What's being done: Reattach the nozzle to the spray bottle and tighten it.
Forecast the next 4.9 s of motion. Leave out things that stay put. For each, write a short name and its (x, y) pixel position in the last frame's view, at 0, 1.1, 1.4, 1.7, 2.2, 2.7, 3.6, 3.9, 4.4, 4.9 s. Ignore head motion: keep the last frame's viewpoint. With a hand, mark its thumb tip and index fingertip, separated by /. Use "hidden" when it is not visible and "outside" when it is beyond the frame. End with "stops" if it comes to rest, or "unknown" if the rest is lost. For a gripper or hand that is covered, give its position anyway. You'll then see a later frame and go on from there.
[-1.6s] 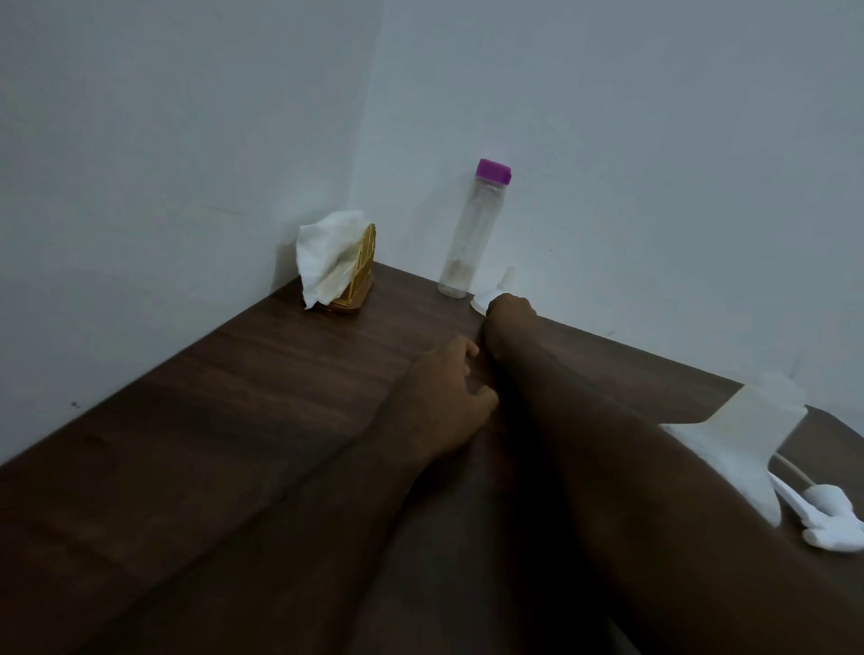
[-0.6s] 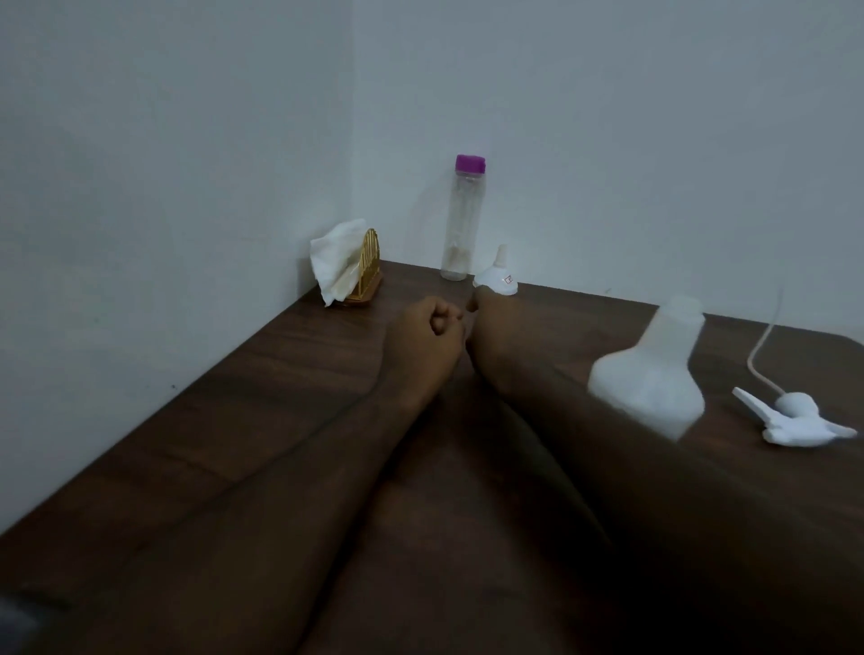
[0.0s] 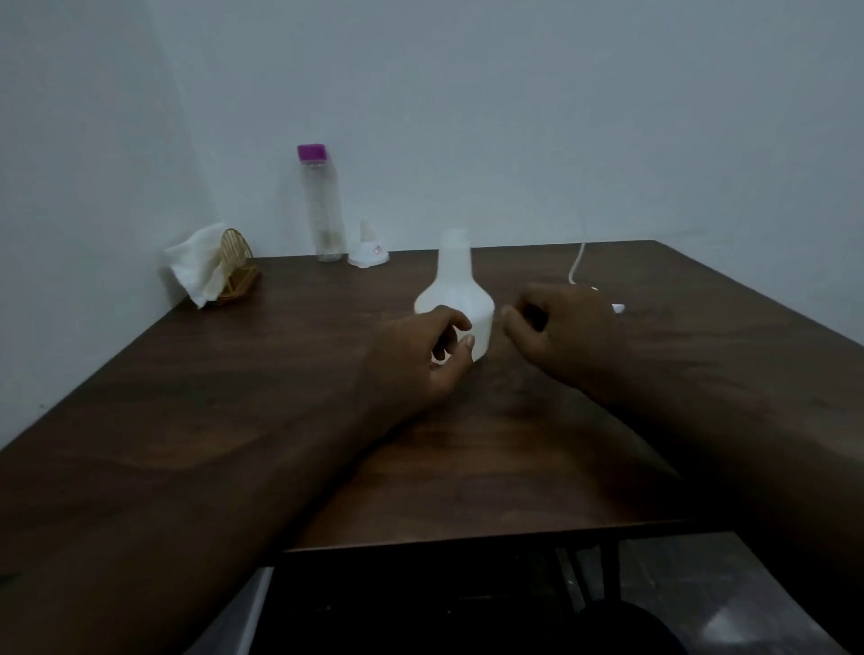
white trigger nozzle with tube: (610, 304) (538, 245) (526, 234) (506, 224) (458, 241) (475, 238) (659, 108) (658, 109) (653, 47) (592, 66)
left hand: (473, 337)/(470, 324) (413, 256)/(416, 253) (436, 255)/(415, 235) (455, 252)/(438, 234) (419, 239)/(416, 243) (442, 246)/(436, 240) (412, 264)/(417, 248) (448, 272)/(428, 247) (459, 288)/(420, 237) (398, 233)/(419, 249)
right hand: (505, 308)/(522, 327) (533, 220)/(521, 230) (530, 191)/(504, 208) (507, 169)/(481, 190) (471, 180)/(470, 193) (429, 223)/(408, 235) (602, 93)/(593, 143) (600, 100)/(596, 150) (604, 46)/(610, 95) (543, 65)/(549, 116)

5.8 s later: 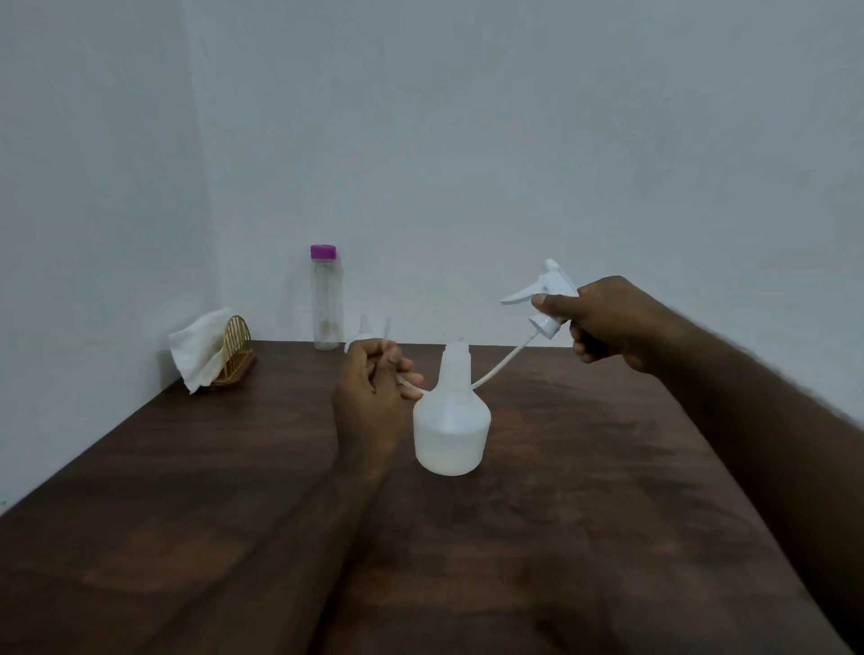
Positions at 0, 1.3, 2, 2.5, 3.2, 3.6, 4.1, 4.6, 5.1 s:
white trigger nozzle with tube: (552, 290) (575, 193) (567, 210) (538, 237) (504, 260) (455, 278) (456, 318) (455, 317) (465, 319)
translucent white spray bottle: (452, 419) (458, 419) (458, 421) (462, 430) (460, 434) (463, 433) (462, 436) (457, 446) (455, 442)
left hand: (388, 347)/(396, 349) (468, 389)/(447, 354) (473, 395)/(449, 361) (478, 403)/(456, 366) (474, 400)/(448, 364) (479, 396)/(450, 365) (477, 397)/(433, 354) (474, 398)/(405, 329) (476, 389)/(430, 317)
right hand: (536, 298)/(553, 323) (562, 170)/(571, 185) (556, 195)/(568, 205) (533, 226)/(538, 235) (495, 248)/(507, 272) (436, 288)/(468, 295) (439, 335)/(473, 341) (446, 331)/(439, 339) (447, 343)/(451, 347)

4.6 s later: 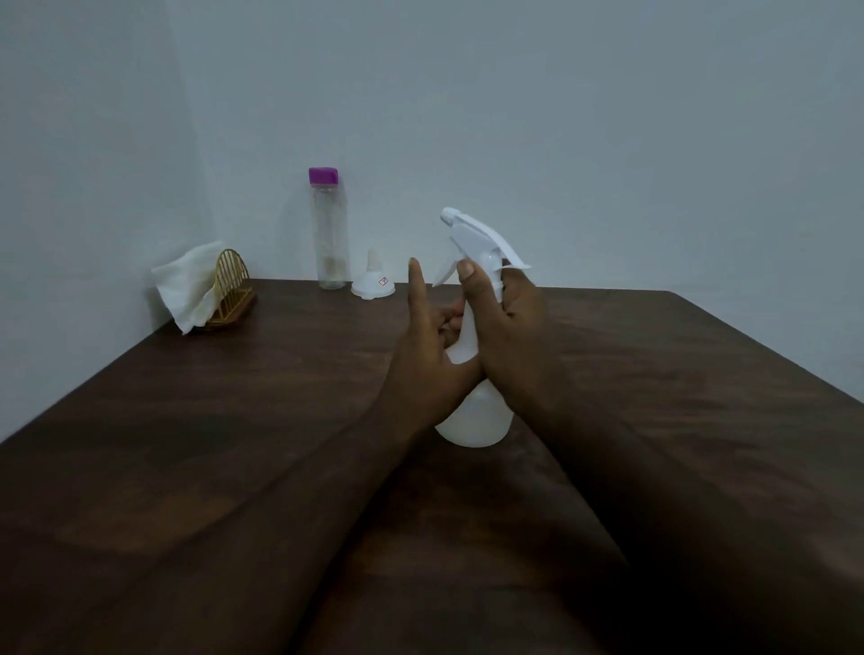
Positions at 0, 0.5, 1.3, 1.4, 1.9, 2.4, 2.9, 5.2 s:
left hand: (497, 343)/(415, 260) (498, 332)/(446, 247) (495, 334)/(429, 243) (497, 332)/(428, 243) (495, 330)/(429, 255) (486, 327)/(424, 256) (489, 324)/(428, 261) (518, 401)/(482, 331)
right hand: (465, 260)/(456, 271) (467, 275)/(470, 281) (450, 289)/(460, 265) (448, 295)/(443, 285) (450, 292)/(469, 283) (457, 287)/(475, 279) (467, 289)/(470, 274) (454, 287)/(446, 307)

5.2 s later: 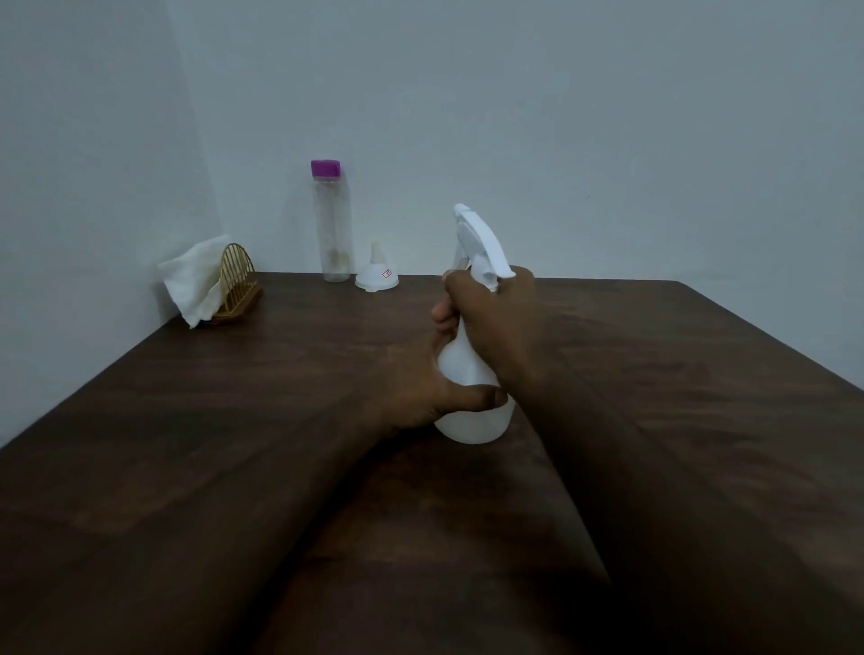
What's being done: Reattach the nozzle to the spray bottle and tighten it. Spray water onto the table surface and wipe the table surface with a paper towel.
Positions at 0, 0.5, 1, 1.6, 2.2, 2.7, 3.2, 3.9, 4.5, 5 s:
white trigger nozzle with tube: (481, 247) (491, 246) (500, 250) (509, 260) (595, 360) (646, 594) (612, 622) (625, 651) outside outside
translucent white spray bottle: (473, 375) (485, 380) (487, 387) (499, 411) (623, 637) outside outside outside outside outside
left hand: (516, 395)/(483, 324) (497, 423)/(478, 339) (506, 413)/(481, 347) (532, 443)/(487, 359) (470, 394)/(458, 451) (448, 402)/(443, 383) (435, 391)/(446, 400) (441, 390)/(450, 412) (476, 368)/(478, 408) (453, 355)/(458, 407)
right hand: (453, 281)/(445, 301) (447, 293)/(443, 307) (475, 288)/(463, 306) (457, 304)/(489, 285) (541, 459)/(551, 445) outside outside outside outside outside

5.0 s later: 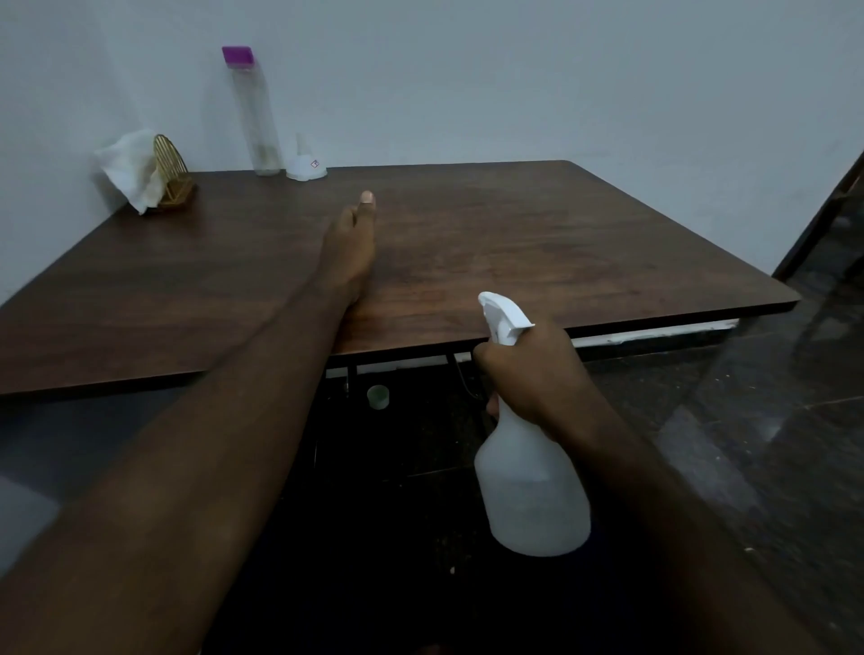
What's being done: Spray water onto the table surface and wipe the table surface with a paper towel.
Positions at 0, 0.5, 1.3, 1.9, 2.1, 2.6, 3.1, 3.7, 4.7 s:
white trigger nozzle with tube: (504, 317) (496, 319) (503, 325) (508, 331) (513, 336) (510, 337) (500, 342) stops
translucent white spray bottle: (531, 479) (526, 480) (512, 483) (514, 490) (511, 498) (508, 496) (512, 504) (508, 499) (508, 510)
right hand: (490, 357)/(494, 364) (482, 355)/(486, 361) (485, 362)/(484, 368) (490, 367)/(486, 369) (491, 373)/(488, 370) (486, 373)/(484, 368) (477, 376)/(480, 367) (479, 375)/(483, 366) (473, 378)/(479, 373)

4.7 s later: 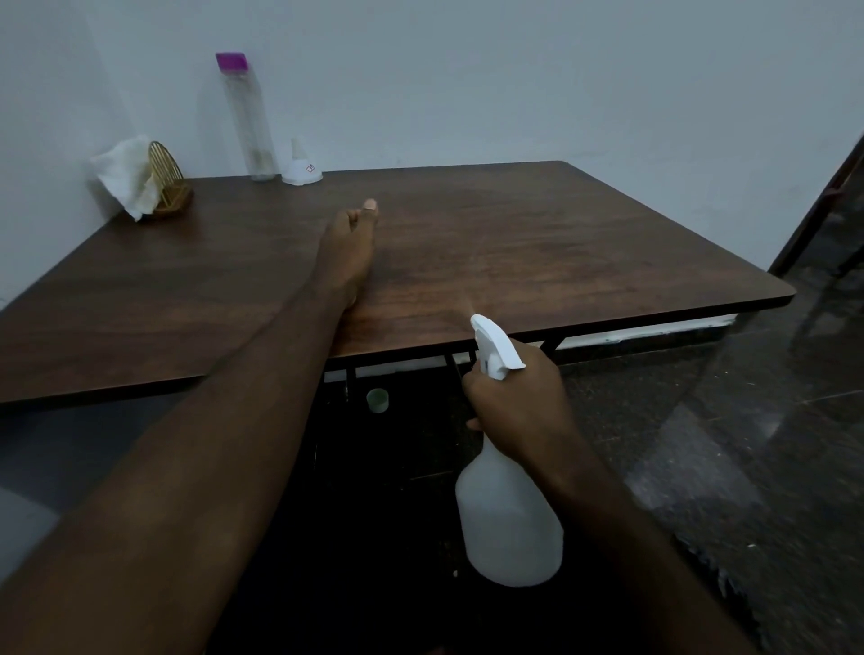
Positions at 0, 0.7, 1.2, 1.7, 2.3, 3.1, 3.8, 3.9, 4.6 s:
white trigger nozzle with tube: (495, 346) (496, 280) (411, 84) (370, 90) (347, 77) (353, 72) (361, 76) stops
translucent white spray bottle: (509, 509) (499, 446) (417, 248) (383, 224) (360, 191) (361, 142) (370, 146) stops
left hand: (370, 198)/(377, 225) (370, 203)/(378, 229) (367, 218)/(388, 244) (348, 201)/(371, 210) (337, 179)/(338, 202) (360, 173)/(339, 165) (361, 170)/(346, 161) stops
right hand: (471, 377)/(477, 372) (468, 323)/(477, 317) (388, 146)/(387, 137) (349, 138)/(354, 138) (333, 226)/(347, 182) (354, 165)/(367, 132) (363, 165)/(373, 132) (362, 164)/(372, 131) (356, 162)/(370, 137)

